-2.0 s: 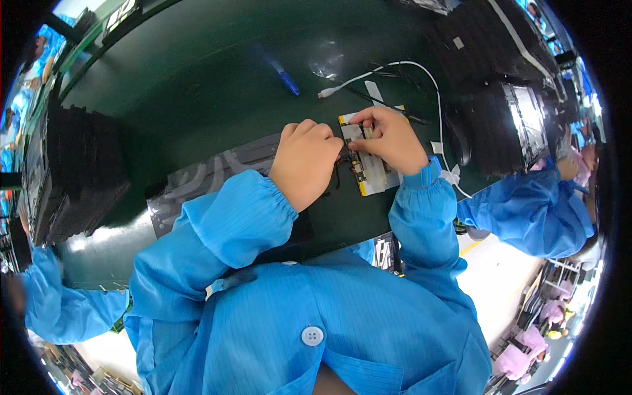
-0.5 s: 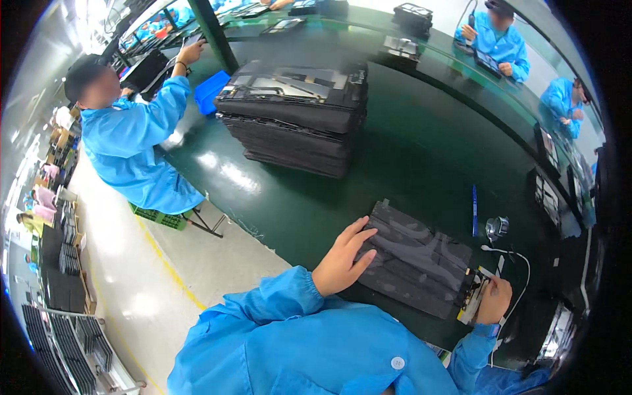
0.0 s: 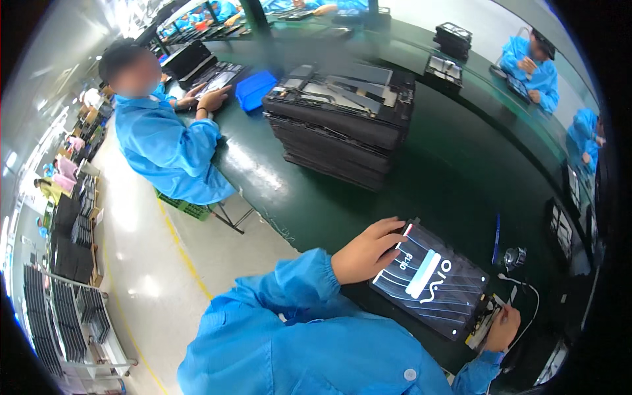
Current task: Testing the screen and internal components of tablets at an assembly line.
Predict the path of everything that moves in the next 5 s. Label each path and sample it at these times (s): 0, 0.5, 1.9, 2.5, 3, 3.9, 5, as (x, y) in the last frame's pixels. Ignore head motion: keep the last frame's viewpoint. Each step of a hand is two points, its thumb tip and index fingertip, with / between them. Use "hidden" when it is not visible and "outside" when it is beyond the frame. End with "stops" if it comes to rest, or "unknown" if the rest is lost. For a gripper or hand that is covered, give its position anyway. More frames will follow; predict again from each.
tablet screen panel with protective film: (431, 279) (423, 277) (423, 277) (423, 277) (433, 279) (453, 261) (448, 254)
stack of black tablet panels: (338, 123) (338, 123) (282, 105) (291, 100) (300, 98) stops
left hand: (396, 252)/(404, 235) (290, 147)/(293, 135) (235, 129)/(235, 123) (236, 121)/(246, 119) (350, 277)/(362, 226) (385, 264)/(400, 221) (434, 194)/(432, 199)
right hand: (503, 313)/(505, 308) (509, 302)/(512, 293) (320, 165)/(329, 157) (404, 240)/(402, 216) (426, 338)/(460, 313) (440, 318)/(482, 296) (401, 299)/(416, 291)

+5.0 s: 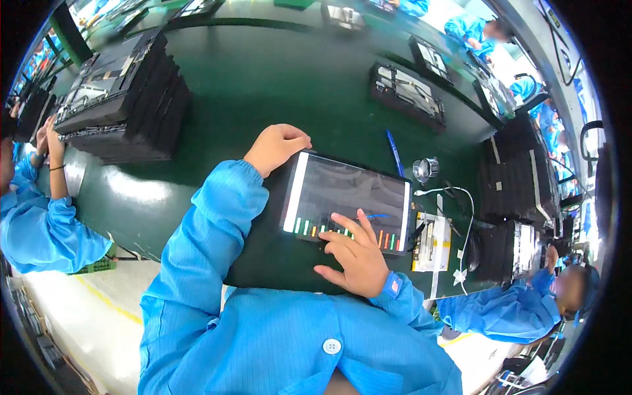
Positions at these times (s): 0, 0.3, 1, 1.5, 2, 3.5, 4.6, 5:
left hand: (305, 139)/(305, 144) (307, 144)/(303, 143) (300, 170)/(304, 155) (282, 144)/(280, 144) (282, 144)/(283, 143) (276, 143)/(278, 139) stops
right hand: (320, 267)/(331, 253) (331, 257)/(341, 245) (357, 250)/(357, 244) (354, 253)/(352, 247) (352, 252)/(351, 246) (345, 252)/(348, 248) (480, 251)/(494, 233) (584, 219)/(589, 214)

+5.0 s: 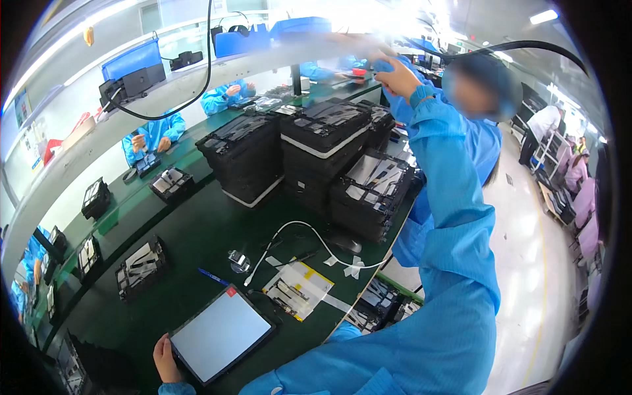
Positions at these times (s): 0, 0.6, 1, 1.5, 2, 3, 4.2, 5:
tablet screen panel with protective film: (221, 335) (223, 335) (224, 333) (225, 333) (223, 334) (230, 305) stops
tall stack of black tablet panels with white base: (243, 158) (243, 158) (243, 158) (243, 158) (243, 158) (243, 158) (243, 158) (189, 188)
left hand: (164, 339)/(167, 336) (167, 341)/(169, 336) (171, 341)/(170, 336) (173, 339)/(173, 334) (164, 341)/(165, 334) (156, 342)/(158, 333) (162, 250)/(177, 250) (156, 245)/(169, 241)
right hand: (373, 76)/(376, 62) (277, 70)/(274, 50) (205, 59)/(215, 51) (205, 87)/(211, 111) (199, 280)/(162, 234) (222, 392)/(134, 352) (251, 173)/(251, 180) (233, 190)/(231, 198)

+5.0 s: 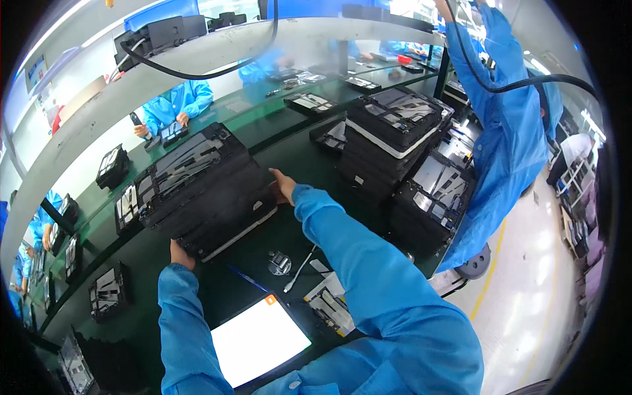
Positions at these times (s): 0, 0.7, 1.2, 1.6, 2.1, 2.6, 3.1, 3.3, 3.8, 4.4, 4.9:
tall stack of black tablet panels with white base: (207, 193) (184, 194) (155, 270) hidden hidden outside hidden (86, 373) (105, 327) (105, 340) (111, 325)
left hand: (172, 228)/(188, 223) (145, 234)/(160, 226) (120, 279)/(137, 264) (111, 336)/(138, 317) outside unknown
right hand: (270, 173)/(266, 181) (241, 175)/(232, 176) (229, 192)/(214, 202) (252, 228)/(232, 241) (194, 338)/(179, 344) (126, 356)/(125, 360) (190, 231)/(181, 246) (188, 219)/(179, 231) (181, 250)/(174, 259) (167, 271)/(160, 280) (170, 269)/(163, 277)

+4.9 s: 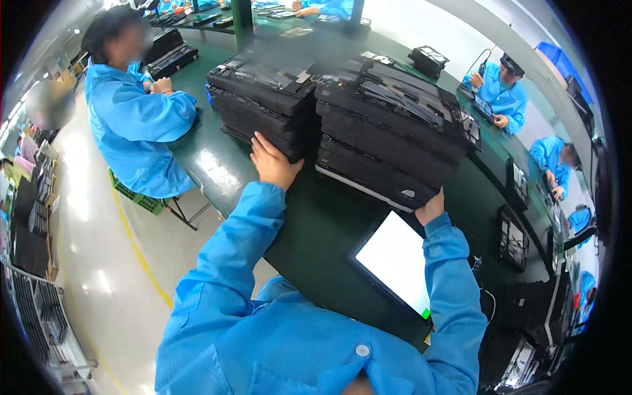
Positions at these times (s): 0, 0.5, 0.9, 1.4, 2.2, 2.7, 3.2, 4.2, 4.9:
stack of black tablet panels: (265, 104) (267, 88) (251, 83) (245, 81) (254, 80) (250, 77) (247, 76) (253, 80) (254, 83)
tall stack of black tablet panels with white base: (388, 136) (384, 135) (347, 121) (334, 115) stops
left hand: (297, 158)/(255, 132) (291, 143)/(249, 118) (280, 142)/(245, 114) (265, 146)/(242, 116) (254, 138)/(239, 112) (257, 138)/(240, 113) (254, 142)/(241, 115) (267, 146)/(252, 119) (264, 146)/(257, 120)
right hand: (440, 180)/(423, 171) (436, 179)/(417, 171) (403, 168)/(393, 164) (390, 165)/(376, 171) outside/(477, 381) outside outside (415, 387)/(426, 389) (374, 374)/(381, 369)

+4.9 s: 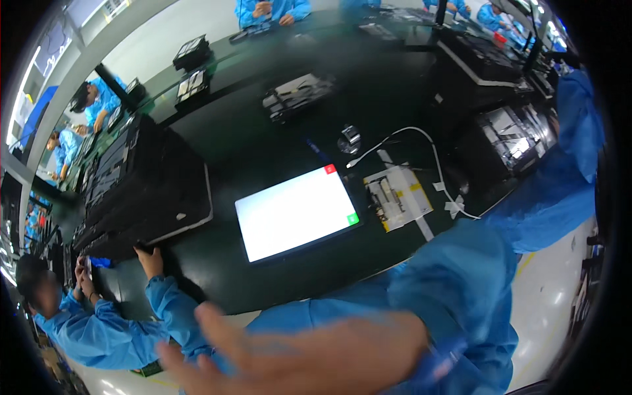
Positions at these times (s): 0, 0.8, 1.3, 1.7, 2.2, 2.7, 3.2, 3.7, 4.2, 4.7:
tablet screen panel with protective film: (296, 212) (297, 216) (302, 217) (302, 220) (310, 221) (303, 212) (290, 211) (298, 204) (298, 209) (295, 210)
left hand: (157, 248)/(136, 240) (239, 234)/(232, 219) (239, 211)/(234, 204) (233, 205)/(234, 202) (226, 198)/(243, 200) (223, 191)/(255, 194) (222, 191)/(243, 184) (234, 197)/(245, 193) (251, 209)/(251, 182) (221, 193)/(246, 183)
right hand: (232, 363)/(198, 362) (360, 250)/(374, 203) (359, 247)/(373, 200) (357, 238)/(372, 199) (356, 244)/(363, 207) (300, 203)/(288, 189) (227, 190)/(217, 179) (242, 226)/(238, 224) (336, 191)/(320, 161) (280, 233)/(257, 210)

